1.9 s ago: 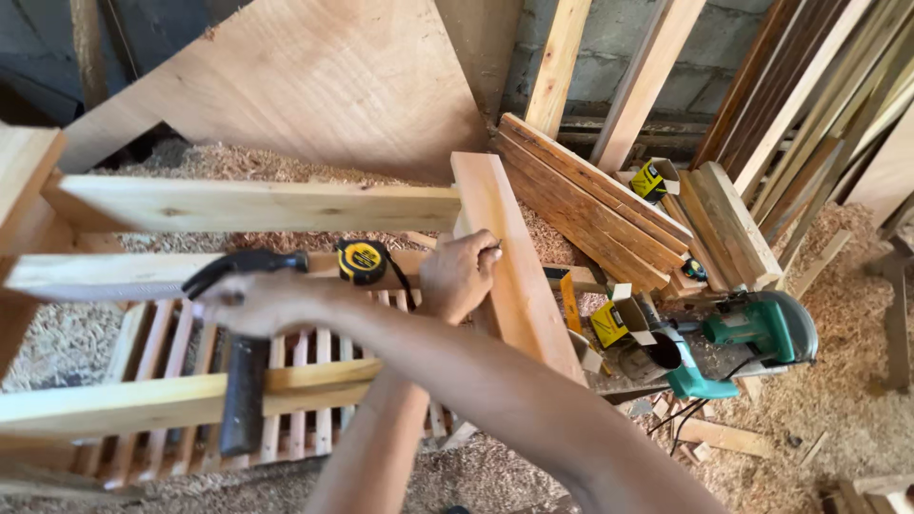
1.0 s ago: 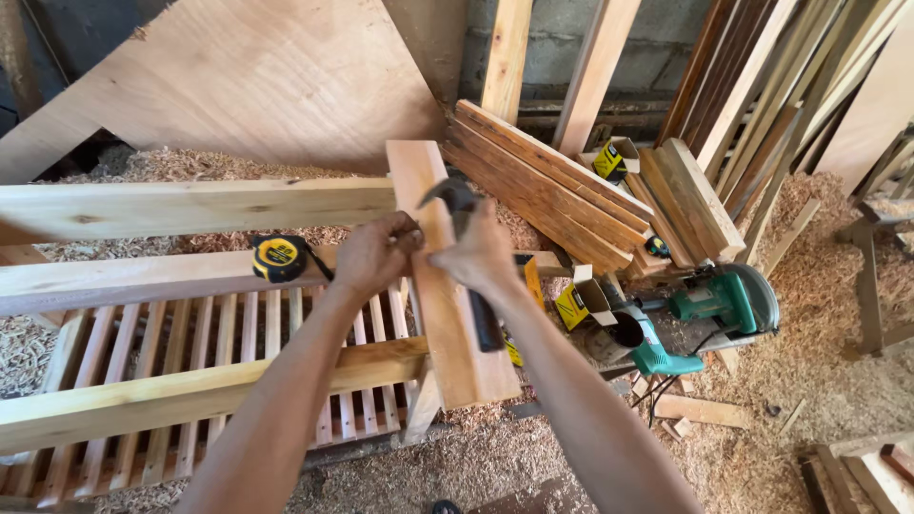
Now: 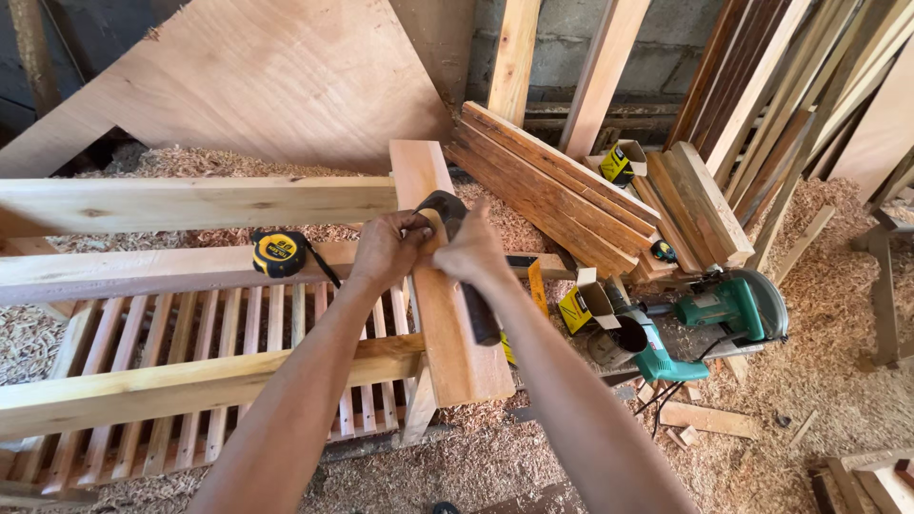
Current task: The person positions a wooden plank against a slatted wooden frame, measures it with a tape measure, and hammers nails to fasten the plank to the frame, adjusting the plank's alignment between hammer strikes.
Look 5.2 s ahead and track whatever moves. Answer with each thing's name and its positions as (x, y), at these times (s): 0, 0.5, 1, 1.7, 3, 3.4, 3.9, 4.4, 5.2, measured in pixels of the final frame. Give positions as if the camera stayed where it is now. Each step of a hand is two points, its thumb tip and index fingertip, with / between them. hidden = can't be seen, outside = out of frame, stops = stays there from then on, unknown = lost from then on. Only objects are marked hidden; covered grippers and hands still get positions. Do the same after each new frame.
claw hammer: (464, 260) (511, 253) (492, 220) (473, 242) (495, 256) (497, 251) (552, 337) (556, 366) (539, 310)
left hand: (425, 231)/(430, 226) (432, 232)/(429, 227) (429, 235)/(430, 228) (424, 234)/(429, 228) (426, 260)/(384, 229) (429, 265)/(396, 250) (426, 263)/(376, 264) (427, 264)/(379, 263) (429, 265)/(390, 261)
right hand: (434, 251)/(496, 201) (484, 235)/(490, 220) (472, 213)/(489, 163) (457, 213)/(469, 174) (444, 250)/(480, 234) (458, 244)/(492, 229) (547, 296)/(532, 311) (546, 323)/(529, 333) (527, 282)/(522, 284)

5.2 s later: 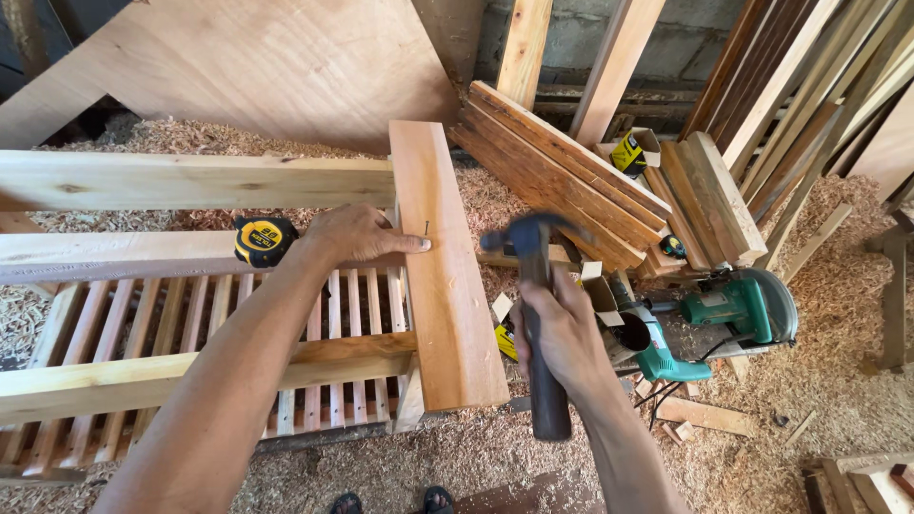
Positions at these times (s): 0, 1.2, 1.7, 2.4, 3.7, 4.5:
claw hammer: (540, 314) (461, 242) (562, 180) (526, 325) (529, 312) (546, 300)
left hand: (425, 258)/(385, 251) (425, 252)/(381, 239) (426, 256)/(381, 236) (409, 218)/(396, 213) (403, 205)/(383, 224) (414, 200)/(406, 211)
right hand: (528, 284)/(523, 285) (467, 243)/(479, 250) (547, 179)/(550, 195) (497, 313)/(505, 304) (492, 311)/(509, 291) (513, 302)/(530, 288)

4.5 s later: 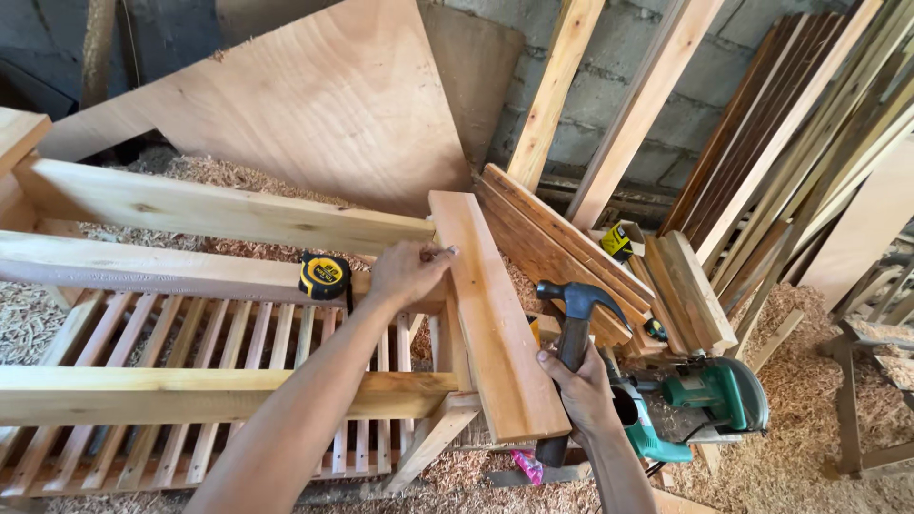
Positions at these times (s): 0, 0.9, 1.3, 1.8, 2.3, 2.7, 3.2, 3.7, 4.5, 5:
claw hammer: (568, 357) (574, 347) (545, 337) (504, 286) (471, 265) (467, 272) (490, 279) (526, 311) (525, 325) (533, 313)
short wooden plank: (490, 310) (454, 300) (425, 314) (407, 291) (407, 291) (408, 290) (423, 282) (471, 294) (471, 303) (487, 291)
left hand: (461, 256)/(447, 265) (451, 324)/(439, 315) (406, 314)/(385, 308) (391, 295)/(364, 311) (394, 293)/(364, 303) (397, 292)/(369, 304) (421, 302)/(398, 287) (427, 258)/(424, 258) (450, 255)/(434, 261) (452, 235)/(444, 240)
right hand: (539, 356)/(553, 345) (542, 337)/(546, 339) (529, 313)/(527, 326) (490, 268)/(492, 275) (455, 245)/(459, 237) (448, 236)/(463, 230) (450, 259)/(467, 261) (490, 313)/(509, 306) (494, 326)/(509, 320) (510, 307)/(512, 305)

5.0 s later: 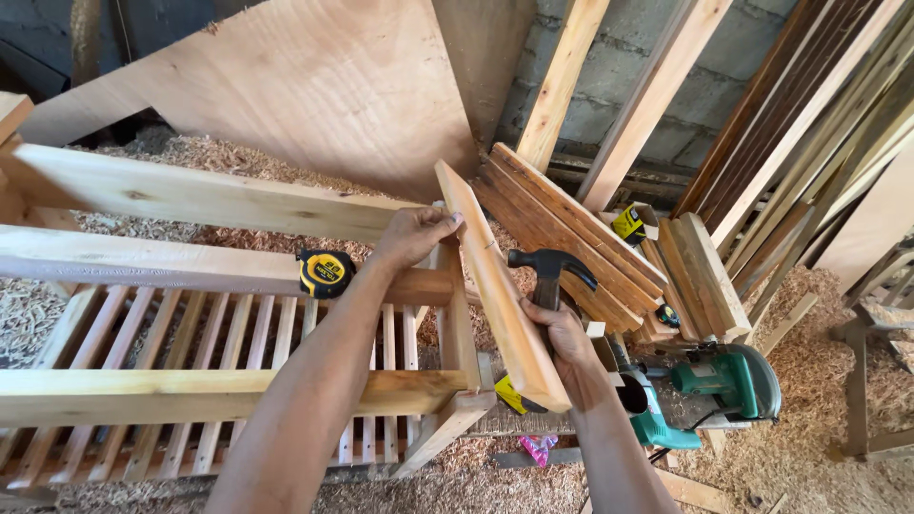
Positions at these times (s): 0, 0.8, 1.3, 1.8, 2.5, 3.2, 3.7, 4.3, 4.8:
claw hammer: (546, 307) (528, 315) (538, 314) (527, 323) (552, 313) (528, 289) (539, 296) (521, 294) (560, 342)
short wooden plank: (497, 283) (476, 292) (491, 280) (488, 291) (488, 300) stops
left hand: (460, 223)/(451, 228) (452, 248)/(436, 246) (456, 235)/(453, 226) (481, 222)/(457, 232) (470, 253)/(444, 234) (471, 252)/(442, 231) (472, 252)/(445, 234) stops
right hand: (521, 300)/(524, 298) (495, 317)/(517, 309) (519, 315)/(506, 314) (507, 316)/(491, 313) (530, 298)/(545, 303) (507, 262)/(521, 258) (516, 275)/(533, 279) (501, 274)/(518, 264) (526, 324)/(541, 314)

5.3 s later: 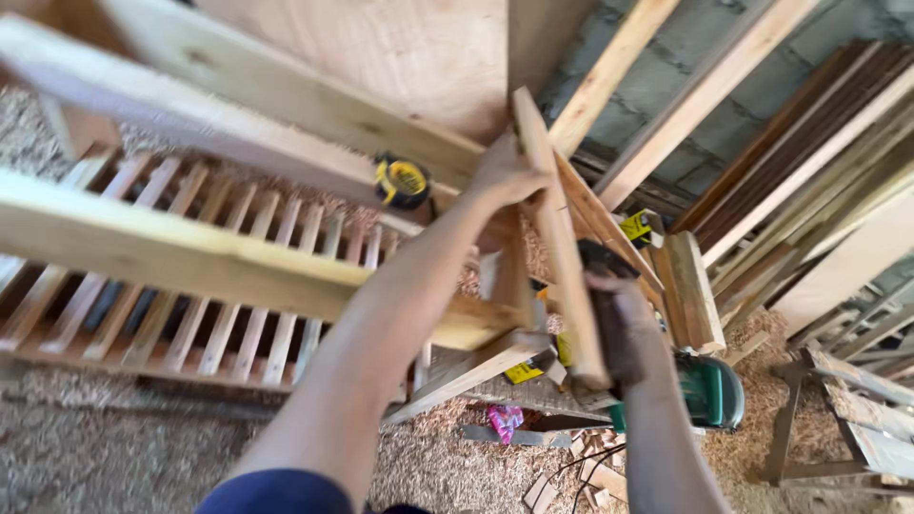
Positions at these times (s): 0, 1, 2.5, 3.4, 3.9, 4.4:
claw hammer: (610, 307) (593, 305) (580, 300) (572, 308) (576, 307) (583, 307)
short wooden plank: (560, 237) (548, 246) (527, 249) stops
left hand: (548, 181)/(531, 145) (544, 195)/(513, 170) (514, 201)/(494, 183) (518, 206)/(501, 194) stops
right hand: (582, 282)/(569, 284) (569, 274)/(554, 268) (560, 277)/(557, 262) (550, 284)/(552, 277) (555, 283)/(553, 276) (558, 281)/(555, 275)

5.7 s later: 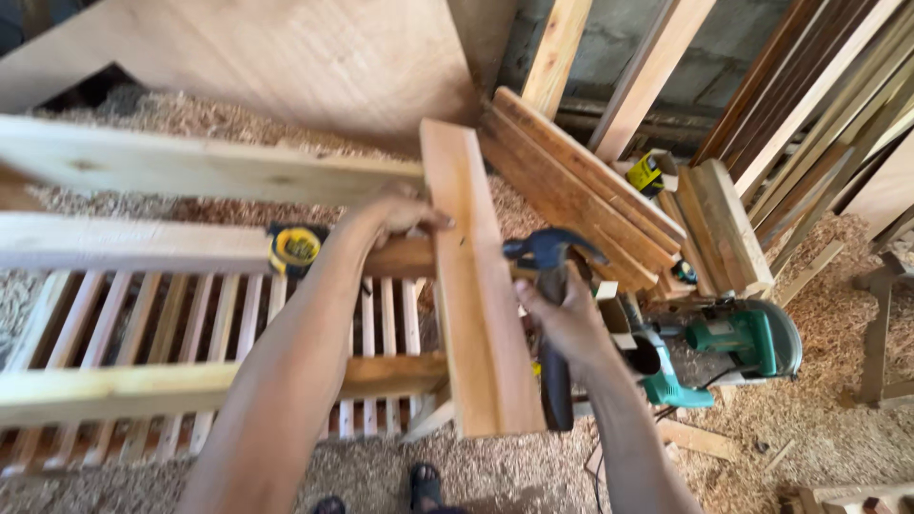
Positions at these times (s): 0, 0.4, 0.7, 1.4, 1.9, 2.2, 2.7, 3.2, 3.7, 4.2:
claw hammer: (553, 317) (540, 309) (548, 293) (562, 283) (573, 302) (565, 301) (583, 302) (593, 305) (563, 312) (541, 304)
short wooden plank: (476, 271) (476, 269) (491, 268) (517, 274) (513, 280) (498, 265) (516, 266) (516, 267) (495, 259) (473, 275)
left hand: (447, 225)/(431, 221) (453, 218)/(443, 211) (458, 217)/(443, 194) (454, 221)/(450, 213) (451, 229)/(449, 230) (464, 225)/(456, 229) (460, 219)/(449, 207) (455, 219)/(442, 201) (470, 215)/(453, 198) (447, 228)/(438, 220)
right hand: (515, 284)/(533, 284) (507, 285)/(517, 282) (513, 281)/(506, 274) (542, 268)/(533, 264) (543, 268)/(536, 277) (534, 280)/(533, 283) (553, 276)/(549, 288) (561, 277)/(559, 287) (529, 292)/(530, 287) (507, 280)/(519, 264)

